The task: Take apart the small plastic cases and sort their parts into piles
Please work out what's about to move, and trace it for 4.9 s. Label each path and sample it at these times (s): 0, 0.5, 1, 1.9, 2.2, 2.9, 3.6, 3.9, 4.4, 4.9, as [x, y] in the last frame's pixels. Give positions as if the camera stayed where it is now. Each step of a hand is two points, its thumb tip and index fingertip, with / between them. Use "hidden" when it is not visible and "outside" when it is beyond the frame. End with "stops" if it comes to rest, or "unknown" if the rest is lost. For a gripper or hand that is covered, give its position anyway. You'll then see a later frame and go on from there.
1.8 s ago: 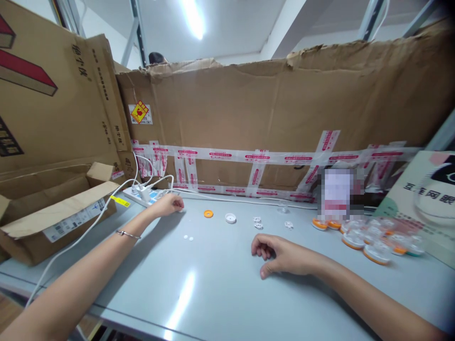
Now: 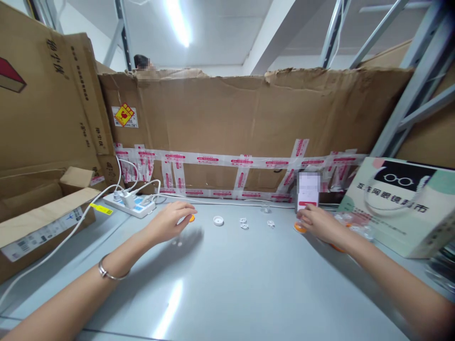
orange case cap: [301, 227] [249, 268] [240, 262] stops
clear plastic cup: [302, 219] [253, 256] [244, 252] [275, 206] [277, 206] [275, 209] stops
white lens holder stem: hidden hidden hidden [242, 255] [242, 254] [242, 252] [241, 258] [247, 241] [242, 239] [245, 232]
left hand: [190, 216]/[197, 216] [244, 287]/[241, 258] [245, 273]/[241, 263] [244, 272]/[244, 265] [244, 273]/[244, 266] [245, 271]/[243, 261] [242, 273]/[239, 268] [239, 274]/[243, 265] [240, 246]/[245, 239] [245, 236]/[247, 234]
right hand: [298, 220]/[298, 222] [248, 262]/[250, 257] [236, 257]/[241, 257] [269, 209]/[273, 205] [275, 209]/[273, 203] [241, 254]/[244, 249] [243, 260]/[237, 265] [245, 244]/[240, 244] [242, 243]/[239, 238] [246, 235]/[240, 235]

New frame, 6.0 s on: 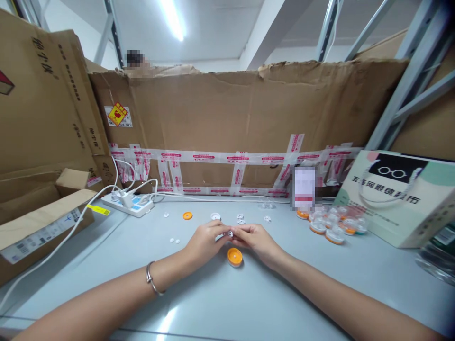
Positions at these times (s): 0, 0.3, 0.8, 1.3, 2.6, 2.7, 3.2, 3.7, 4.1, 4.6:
white lens holder stem: [230, 234] [233, 233] [233, 230] [234, 231] [224, 222] [225, 221] [226, 220] [230, 221] [233, 225] [234, 224]
white lens basket cover: hidden hidden hidden [237, 230] [246, 215] [245, 213] stops
left hand: [230, 236]/[236, 233] [230, 236]/[234, 235] [232, 233]/[236, 229] [234, 233]/[236, 233] [225, 225]/[229, 222] [225, 224]/[229, 221] [227, 223]/[228, 217] [229, 225]/[234, 220] [230, 225]/[236, 225] [229, 224]/[236, 225]
right hand: [230, 228]/[225, 232] [231, 229]/[227, 234] [234, 225]/[232, 228] [232, 229]/[237, 230] [247, 213]/[248, 213] [247, 214]/[247, 212] [236, 217]/[233, 217] [231, 219]/[228, 222] [232, 222]/[228, 223] [234, 221]/[229, 223]

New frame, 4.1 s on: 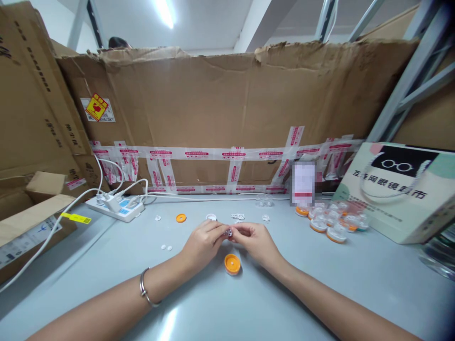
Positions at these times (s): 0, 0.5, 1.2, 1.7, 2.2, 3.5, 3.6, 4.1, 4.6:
orange case cap: [232, 263] [232, 263] [232, 263] [232, 263] [232, 263] [232, 262] [233, 262] [223, 228] [209, 217]
white lens holder stem: [229, 233] [230, 232] [224, 227] [223, 225] [246, 220] [265, 218] stops
white lens basket cover: hidden [233, 232] [240, 220] stops
left hand: [226, 233]/[233, 233] [225, 232]/[232, 233] [223, 231]/[227, 226] [222, 230]/[226, 225] [226, 239]/[228, 223] [233, 277]/[230, 258] [232, 275]/[230, 259] [227, 277]/[231, 261] [227, 280]/[229, 262]
right hand: [228, 229]/[223, 230] [230, 229]/[225, 230] [240, 217]/[240, 218] [242, 214]/[242, 214] [245, 217]/[244, 217] [232, 275]/[234, 261] [232, 272]/[234, 262] [224, 232]/[221, 222] [208, 221]/[208, 214]

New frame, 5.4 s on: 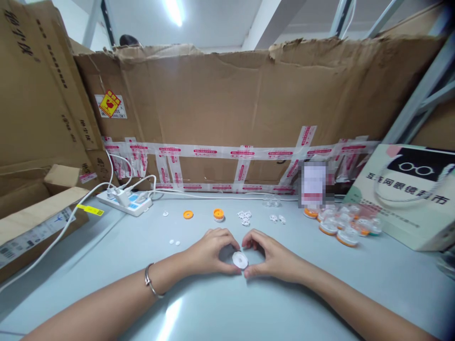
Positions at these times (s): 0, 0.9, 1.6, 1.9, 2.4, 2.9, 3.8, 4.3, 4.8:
left hand: [240, 277]/[241, 253] [235, 256]/[233, 256] [175, 235]/[176, 239] [180, 235]/[180, 239] [240, 258]/[243, 259] [242, 256]/[243, 257] [177, 237]/[179, 238] [208, 245]/[209, 245] [236, 247]/[230, 249]
right hand: [246, 278]/[245, 250] [241, 264]/[239, 254] [243, 265]/[240, 256] [243, 265]/[239, 256] [242, 264]/[239, 258] [243, 261]/[243, 259] [241, 262]/[235, 254] [240, 262]/[233, 254] [238, 256]/[235, 253]

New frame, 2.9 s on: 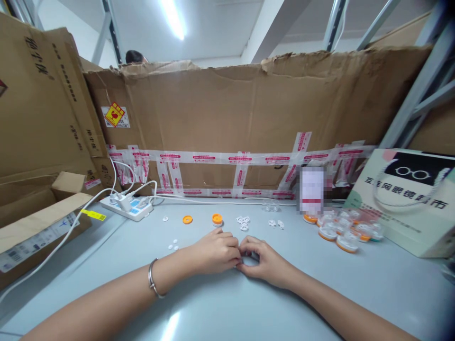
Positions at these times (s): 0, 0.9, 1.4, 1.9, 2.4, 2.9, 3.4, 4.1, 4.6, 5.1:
white round gear cover: [234, 262] [232, 260] [230, 260] [234, 257] [236, 255] [236, 256] [231, 257] [228, 255] [229, 256] [233, 253]
left hand: [238, 261]/[238, 262] [175, 241]/[177, 242] [204, 249]/[205, 249] [232, 251]/[226, 254] [229, 251]/[227, 256] [230, 252]/[226, 257] [230, 251]/[227, 251] [152, 231]/[154, 235] [160, 234]/[157, 237] [223, 255]/[224, 257]
right hand: [239, 265]/[238, 263] [236, 267]/[231, 258] [235, 266]/[229, 258] [234, 260]/[231, 258] [236, 259]/[232, 257] [237, 260]/[232, 258] [231, 260]/[228, 257] [233, 261]/[228, 256] [234, 261]/[230, 253] [236, 259]/[233, 251]

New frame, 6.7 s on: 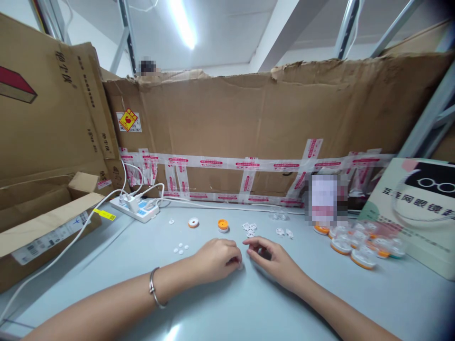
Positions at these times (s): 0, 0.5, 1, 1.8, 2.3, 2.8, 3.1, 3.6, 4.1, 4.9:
white drive gear wheel: [240, 264] [190, 217] [168, 220] stops
white plastic lens case: [341, 245] [341, 245] [341, 245] [334, 250] [247, 267] [246, 268] [247, 269] [245, 268] stops
clear plastic cup: hidden hidden hidden [337, 238] [250, 257] [250, 261] [250, 264] [255, 256] [296, 213] [294, 221]
left hand: [236, 264]/[240, 266] [189, 219]/[191, 221] [164, 221]/[166, 222] [177, 208]/[174, 210] [244, 282]/[239, 258] [246, 279]/[243, 272] [248, 282]/[244, 278] [247, 280]/[248, 273] [248, 282]/[248, 275] [245, 281]/[246, 276]
right hand: [249, 250]/[243, 246] [254, 244]/[249, 241] [323, 210]/[322, 208] [330, 240]/[335, 240] [248, 264]/[247, 253] [239, 268]/[249, 263] [243, 270]/[245, 267] [256, 265]/[247, 247] [296, 215]/[292, 209] [246, 267]/[241, 257]

